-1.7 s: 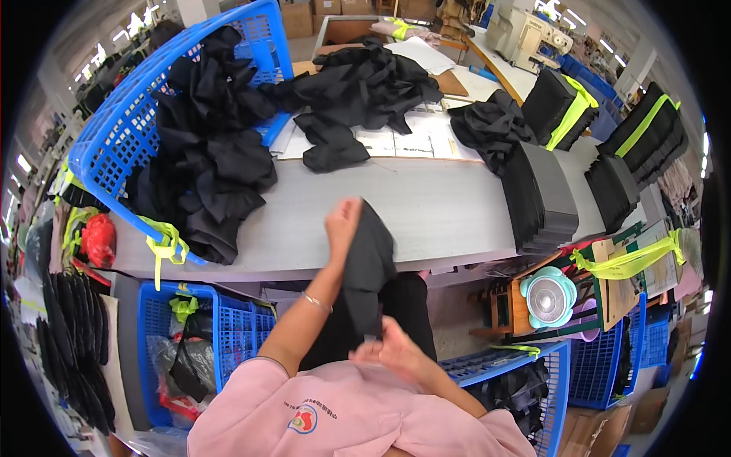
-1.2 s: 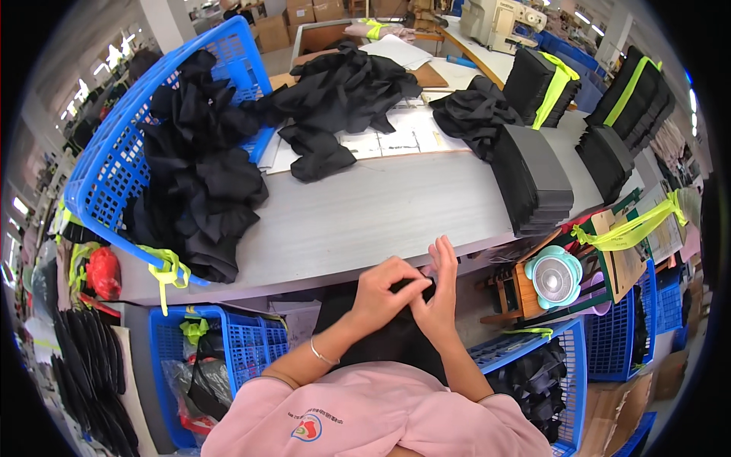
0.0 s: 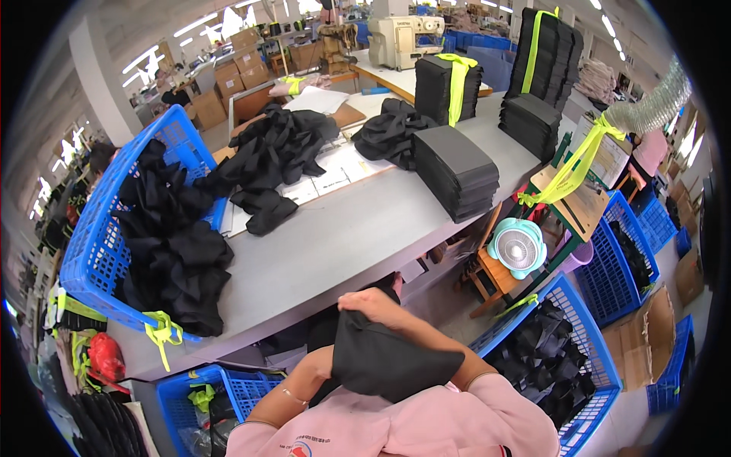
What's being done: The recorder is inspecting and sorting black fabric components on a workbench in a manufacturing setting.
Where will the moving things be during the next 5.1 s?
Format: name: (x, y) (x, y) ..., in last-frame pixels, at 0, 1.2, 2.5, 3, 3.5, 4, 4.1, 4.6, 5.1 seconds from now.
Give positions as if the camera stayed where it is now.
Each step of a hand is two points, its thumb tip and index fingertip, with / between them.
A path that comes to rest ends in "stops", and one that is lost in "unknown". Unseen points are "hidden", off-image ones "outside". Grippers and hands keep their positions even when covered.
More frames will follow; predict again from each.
black fabric pouch with loop: (386, 360) (337, 281) (325, 316) (327, 305) (319, 300) (330, 242) (327, 241) (333, 236) (325, 236)
left hand: (356, 357)/(372, 345) (325, 289)/(324, 279) (350, 320)/(348, 301) (349, 300)/(342, 275) (313, 313)/(309, 296) (326, 292)/(328, 287) (318, 286)/(310, 277) (320, 257)/(322, 246) (310, 265)/(292, 244)
right hand: (341, 300)/(340, 313) (334, 338)/(333, 342) (366, 290)/(373, 298) (374, 263)/(373, 248) (373, 290)/(379, 282) (382, 210)/(384, 203) (391, 232)/(390, 231) (365, 257)/(368, 252) (428, 168)/(443, 150)

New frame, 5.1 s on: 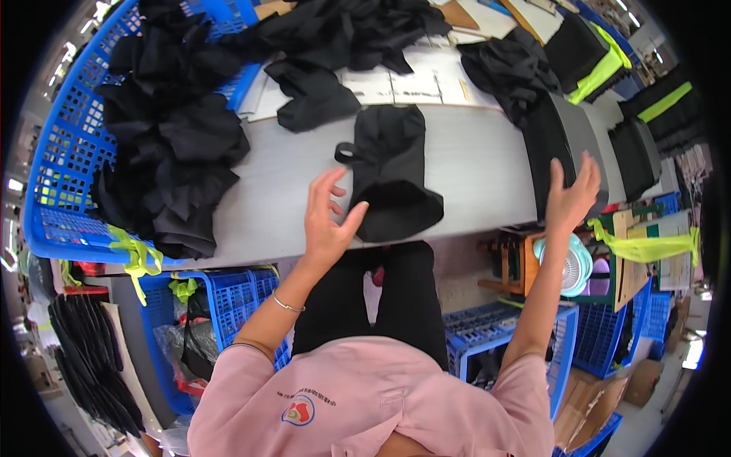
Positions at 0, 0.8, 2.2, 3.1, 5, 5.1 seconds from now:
black fabric pouch with loop: (391, 171) (391, 171) (402, 166) (439, 224) (430, 197) (426, 205)
dark gray stiff insert panel: (580, 143) (458, 197) (412, 275) (431, 289) hidden hidden
left hand: (357, 206)/(343, 171) (396, 262)/(420, 224) (380, 216)/(386, 194) (415, 295)/(414, 258) (398, 276)/(401, 285) (396, 276)/(399, 285)
right hand: (558, 160)/(585, 154) (469, 260)/(473, 260) (423, 298)/(428, 273) (457, 254)/(442, 237) (385, 257)/(397, 237) (385, 259)/(397, 238)

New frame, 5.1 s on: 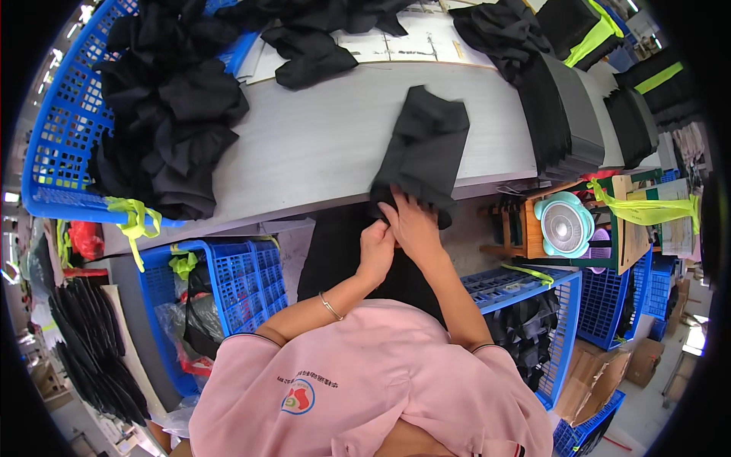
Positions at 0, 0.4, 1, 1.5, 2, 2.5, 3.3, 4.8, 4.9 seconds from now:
black fabric pouch with loop: (423, 154) (411, 184) (415, 230) (412, 241) (394, 241) (409, 241) (466, 244) hidden hidden
black fabric pouch with loop: (311, 58) (311, 58) (311, 58) (311, 58) (311, 58) (311, 58) (311, 58) (311, 58) (359, 149)
left hand: (397, 227)/(400, 237) (371, 218)/(385, 207) (384, 246)/(390, 239) (395, 254)/(392, 236) (376, 245)/(378, 230) (364, 235)/(366, 227) (410, 285)/(409, 283) (357, 211)/(357, 198) (361, 221)/(362, 210)
right hand: (385, 209)/(396, 188) (383, 261)/(388, 236) (445, 237)/(431, 227) (430, 247)/(431, 228) (452, 214)/(465, 187) (498, 225)/(484, 216) (479, 265)/(482, 253) (401, 190)/(433, 160) (406, 177)/(421, 159)

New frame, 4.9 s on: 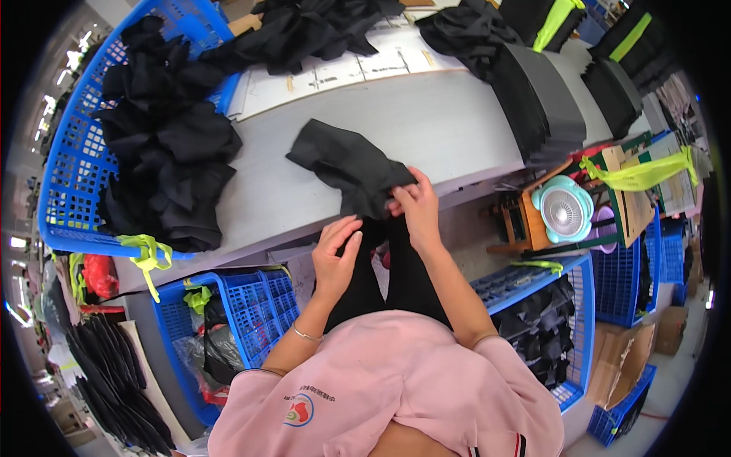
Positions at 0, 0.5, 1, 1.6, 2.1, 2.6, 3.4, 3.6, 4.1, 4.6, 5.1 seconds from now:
black fabric pouch with loop: (352, 169) (346, 173) (406, 220) (418, 228) (435, 244) (445, 205) (305, 157) (324, 209) (410, 258) (391, 232) (345, 249)
left hand: (359, 235)/(358, 224) (372, 209)/(371, 184) (433, 283)/(446, 266) (448, 313)/(456, 295) (418, 230)/(415, 210) (436, 260)/(436, 249) (244, 115)/(255, 120) (283, 138)/(293, 142) (381, 227)/(402, 224) (377, 258)/(382, 233) (361, 250)/(360, 215)
right hand: (397, 189)/(409, 169) (405, 230)/(427, 211) (422, 230)/(409, 216) (402, 243)/(389, 221) (409, 241)/(406, 219) (415, 205)/(418, 187) (391, 322)/(390, 330) (406, 236)/(409, 211) (390, 174)/(386, 185) (338, 256)/(331, 261) (398, 221)/(405, 225)

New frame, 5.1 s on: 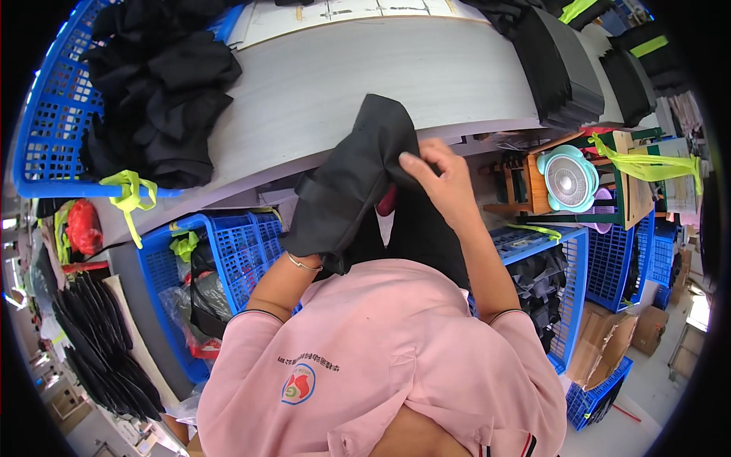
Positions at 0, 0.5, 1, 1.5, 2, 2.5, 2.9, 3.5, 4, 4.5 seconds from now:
black fabric pouch with loop: (352, 183) (362, 187) (348, 159) (373, 90) (366, 83) (378, 76) (361, 77) (384, 77) (388, 66) (388, 63)
left hand: (371, 184)/(374, 145) (380, 206)/(390, 178) (340, 171)/(341, 149) (367, 158)/(371, 151) (312, 98)/(285, 75) (351, 121)/(346, 116) (312, 108)/(307, 95) (351, 101)/(369, 85) (388, 77)/(372, 57) (418, 147)/(418, 125)
right hand: (416, 154)/(422, 161) (439, 129)/(429, 119) (442, 179)/(442, 171) (455, 70)/(456, 59) (404, 115)/(389, 110) (369, 119)/(368, 115) (415, 103)/(418, 95) (427, 116)/(435, 105) (562, 68)/(583, 64) (567, 66)/(572, 71)

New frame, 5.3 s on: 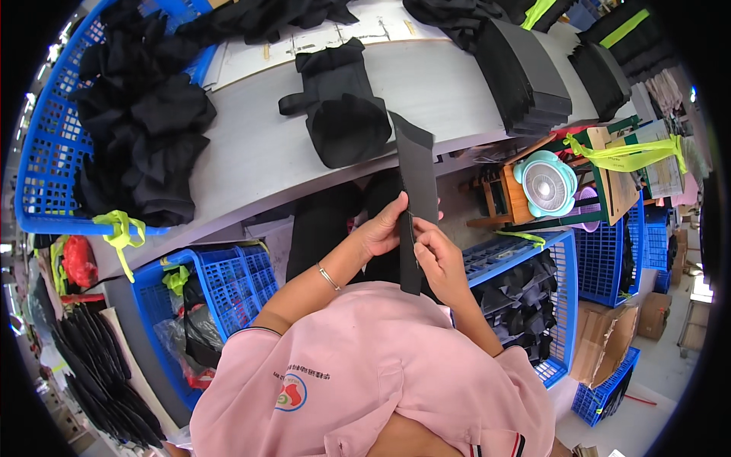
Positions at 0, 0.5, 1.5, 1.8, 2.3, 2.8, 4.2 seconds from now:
black fabric pouch with loop: (342, 105) (342, 105) (342, 105) (342, 105) (337, 95) (384, 131) (400, 135)
dark gray stiff insert panel: (416, 197) (389, 205) (379, 200) (371, 198) (382, 198) hidden hidden
left hand: (400, 189)/(433, 196) (392, 188)/(401, 179) (395, 197)/(393, 193) (384, 187)/(386, 188) (326, 160)/(323, 140) (397, 214)/(415, 204) (375, 215)/(378, 176)
right hand: (420, 245)/(420, 247) (404, 235)/(419, 224) (412, 216)/(406, 217) (454, 206)/(476, 183) (408, 210)/(407, 185) (385, 184)/(383, 183) (418, 164)/(406, 150)

